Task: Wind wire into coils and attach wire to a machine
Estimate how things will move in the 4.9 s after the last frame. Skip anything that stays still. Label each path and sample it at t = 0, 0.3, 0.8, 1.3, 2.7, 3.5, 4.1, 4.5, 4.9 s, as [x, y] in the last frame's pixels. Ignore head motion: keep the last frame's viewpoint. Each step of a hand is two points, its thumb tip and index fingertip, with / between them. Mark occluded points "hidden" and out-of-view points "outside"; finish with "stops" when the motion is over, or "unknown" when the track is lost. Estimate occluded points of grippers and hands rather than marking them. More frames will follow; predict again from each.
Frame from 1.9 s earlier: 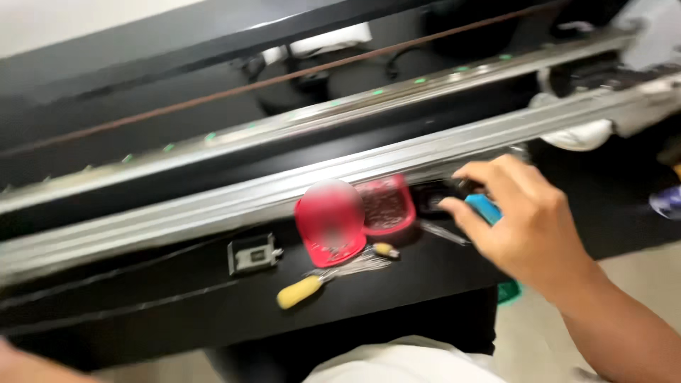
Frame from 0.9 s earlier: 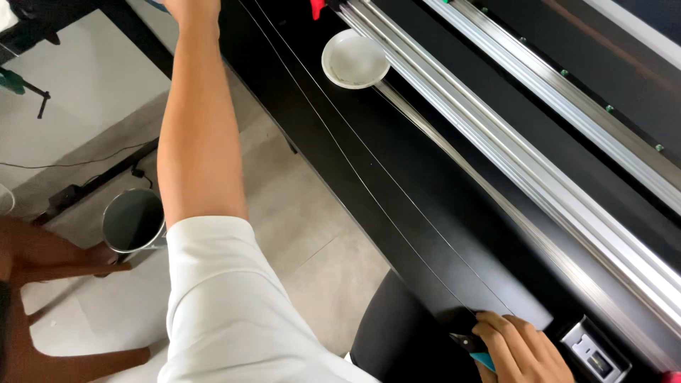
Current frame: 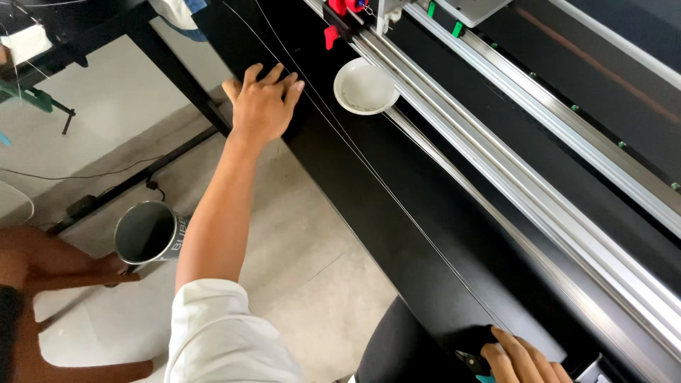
blue-handled wire cutters: [478, 371] [476, 371] [469, 160] [397, 73] [358, 41] [357, 50] [415, 80] outside outside
left hand: [300, 83]/[295, 76] [291, 71]/[294, 61] [360, 24]/[366, 8] [368, 26]/[367, 34] [328, 27]/[333, 34] [349, 18]/[352, 11] [350, 25]/[348, 16] unknown
right hand: [478, 354]/[485, 354] [470, 364]/[467, 344] [459, 176]/[441, 136] [392, 56]/[385, 78] [353, 36]/[360, 50] [367, 42]/[351, 66] [407, 103]/[422, 60] outside outside

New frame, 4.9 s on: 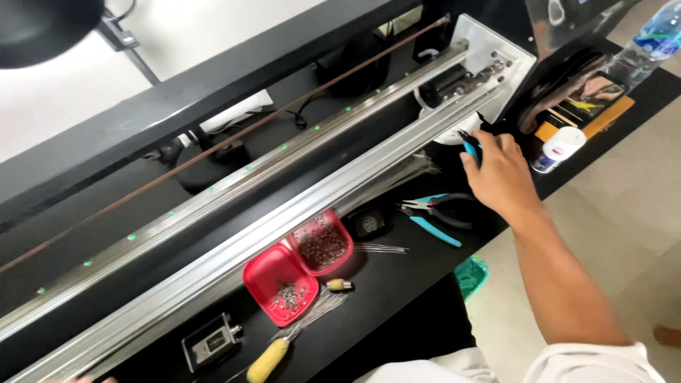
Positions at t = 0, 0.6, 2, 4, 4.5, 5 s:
thin steel core wire: hidden [432, 167] [462, 142] [554, 237] outside [314, 373]
right hand: [468, 158]/[472, 140] [440, 171]/[439, 168] [463, 146]/[464, 149] [556, 164]/[577, 187] outside [323, 366]/[323, 364]

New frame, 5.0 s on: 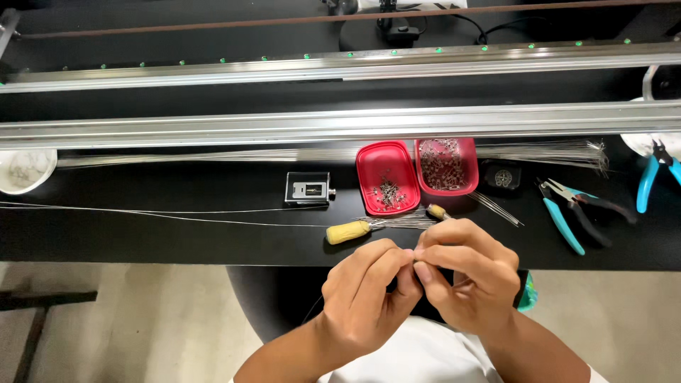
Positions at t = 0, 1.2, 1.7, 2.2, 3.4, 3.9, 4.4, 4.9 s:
thin steel core wire: [414, 259] [411, 235] [384, 247] [393, 242] [110, 216] [89, 195] [77, 201] [67, 197]
left hand: [409, 268]/[405, 254] [399, 232]/[400, 229] [376, 242]/[373, 242] [377, 246]/[386, 237] [54, 239]/[57, 235] outside outside outside
right hand: [418, 259]/[418, 258] [436, 259]/[424, 245] [390, 243]/[373, 240] [403, 236]/[406, 241] [150, 209]/[172, 219] outside outside outside

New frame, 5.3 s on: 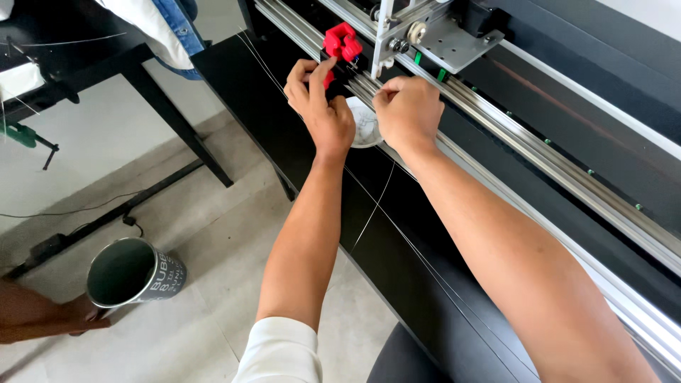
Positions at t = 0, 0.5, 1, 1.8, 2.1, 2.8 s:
thin steel core wire: [386, 185] [395, 185] [540, 333] outside outside hidden
left hand: [333, 106]/[340, 61] [335, 107]/[341, 68] [345, 111]/[355, 86] outside outside outside
right hand: [382, 94]/[378, 101] [390, 104]/[385, 109] [534, 216]/[531, 215] outside outside unknown

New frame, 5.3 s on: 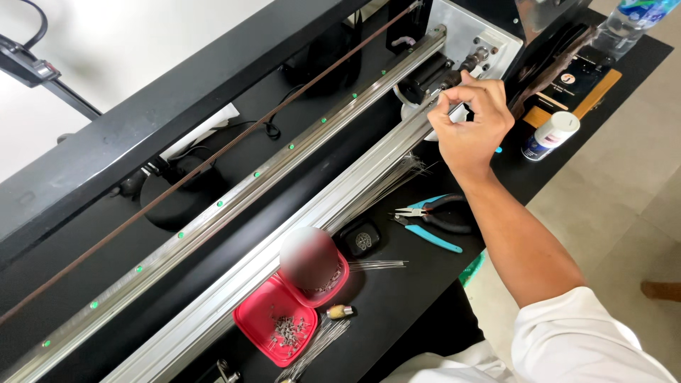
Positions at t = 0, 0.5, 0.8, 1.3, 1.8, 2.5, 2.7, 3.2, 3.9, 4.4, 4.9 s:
thin steel core wire: [410, 115] [376, 128] [373, 126] [411, 118] [436, 91] [443, 95] [441, 103] [445, 90] [388, 134] [320, 188] [314, 190]
right hand: [445, 96]/[446, 96] [448, 80]/[446, 82] [441, 79]/[435, 84] [450, 88]/[445, 88] [445, 85]/[446, 89] [451, 99]/[449, 94] [454, 113]/[445, 95] [458, 85]/[456, 82] [440, 85]/[447, 106] [436, 85]/[437, 92] [438, 84]/[434, 90]

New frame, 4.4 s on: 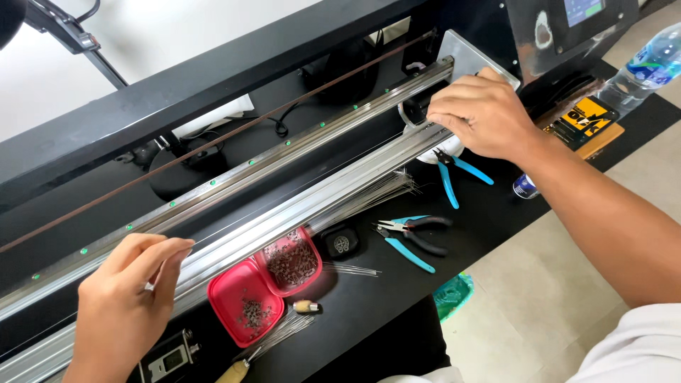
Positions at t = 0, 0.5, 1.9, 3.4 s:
thin steel core wire: [303, 185] [297, 185] [349, 165] [431, 121]
left hand: [184, 251]/[190, 250] [161, 256]/[171, 255] [290, 196]/[296, 197] [410, 126]/[409, 128]
right hand: [432, 109]/[432, 116] [433, 108]/[429, 113] [559, 30]/[602, 6] [565, 16]/[592, 2]

